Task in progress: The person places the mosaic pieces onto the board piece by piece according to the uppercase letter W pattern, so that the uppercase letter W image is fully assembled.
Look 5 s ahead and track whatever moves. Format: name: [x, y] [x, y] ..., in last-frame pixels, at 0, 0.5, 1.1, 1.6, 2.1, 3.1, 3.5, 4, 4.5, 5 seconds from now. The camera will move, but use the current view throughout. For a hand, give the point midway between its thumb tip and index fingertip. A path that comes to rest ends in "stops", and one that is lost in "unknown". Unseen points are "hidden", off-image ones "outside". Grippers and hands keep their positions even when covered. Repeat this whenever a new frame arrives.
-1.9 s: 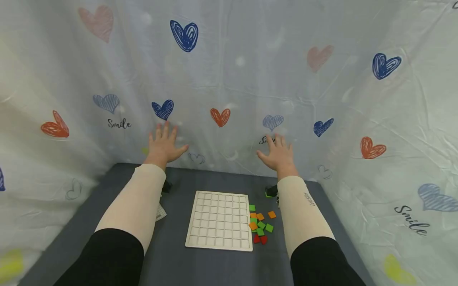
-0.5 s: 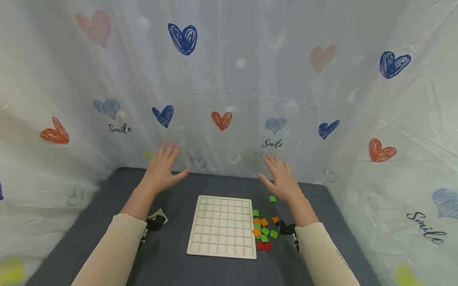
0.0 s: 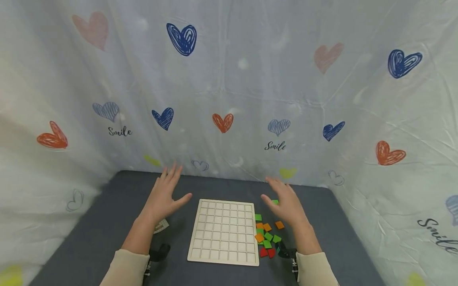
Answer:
green square tile: [276, 202] [276, 202] [276, 202] [276, 202] [276, 202] [272, 205] [267, 196] [251, 201] [243, 213] [240, 222]
left hand: [184, 181] [187, 203] [190, 213] [194, 218] [195, 224] stops
right hand: [263, 188] [266, 195] [272, 196] [278, 204] [277, 205] [274, 206] [268, 198] [252, 203] [243, 214] [241, 221]

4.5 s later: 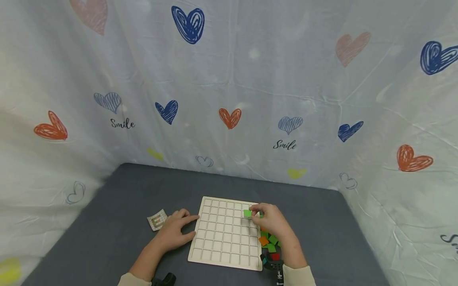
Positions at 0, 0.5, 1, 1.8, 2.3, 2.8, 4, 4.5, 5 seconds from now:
green square tile: [248, 214] [245, 223] stops
orange square tile: [286, 227] [286, 227] [286, 227] [286, 227] [286, 227] [285, 228] [286, 229] [268, 222] [252, 224]
right hand: [248, 216] [246, 223] [245, 223] [262, 212] [283, 218] [287, 228] [286, 229] [268, 225] [252, 226]

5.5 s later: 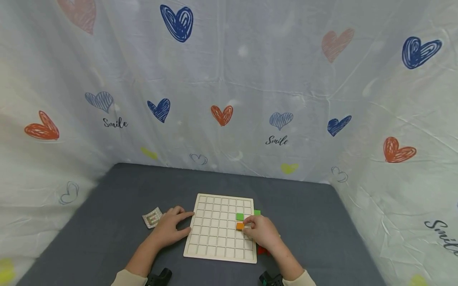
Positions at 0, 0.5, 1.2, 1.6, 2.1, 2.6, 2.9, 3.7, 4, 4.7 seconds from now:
green square tile: [257, 212] [257, 212] [257, 212] [257, 212] [257, 212] [258, 213] [261, 212] [263, 205] [257, 208] [241, 232]
right hand: [241, 228] [240, 229] [240, 227] [248, 218] [259, 213] [258, 214] [261, 213] [264, 207] [258, 211] [242, 234]

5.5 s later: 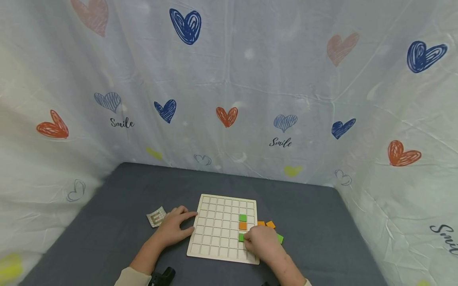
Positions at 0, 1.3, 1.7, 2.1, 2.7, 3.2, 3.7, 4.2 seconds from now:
red quarter-circle tile: [272, 252] [272, 252] [272, 252] [272, 251] [263, 234] [250, 237] [243, 245] [241, 245]
right hand: [249, 244] [266, 246] [270, 254] [270, 254] [261, 237] [250, 241] [242, 250] [241, 246]

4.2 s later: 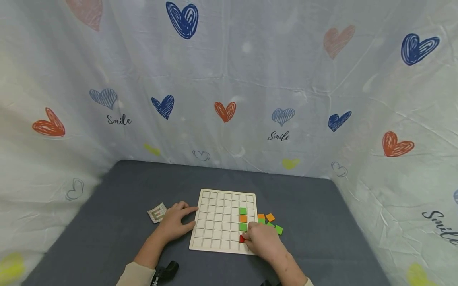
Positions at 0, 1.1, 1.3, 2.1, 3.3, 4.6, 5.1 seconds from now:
green square tile: [279, 230] [279, 230] [279, 230] [279, 230] [279, 230] [283, 215] [266, 212]
right hand: [242, 239] [241, 239] [242, 238] [239, 239] [280, 226] [283, 217] [266, 214]

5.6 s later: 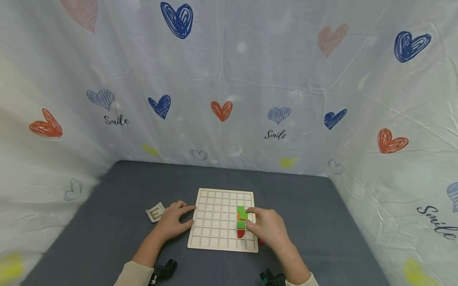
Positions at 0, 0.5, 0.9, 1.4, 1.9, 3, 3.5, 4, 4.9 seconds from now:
green square tile: [244, 215] [234, 226] [233, 233] stops
orange square tile: [268, 215] [268, 215] [268, 215] [268, 215] [268, 215] [268, 215] [270, 215] [270, 207] [237, 217]
right hand: [244, 217] [237, 228] [234, 235] [234, 235] [232, 234] [268, 213] [270, 217] [270, 210] [238, 219]

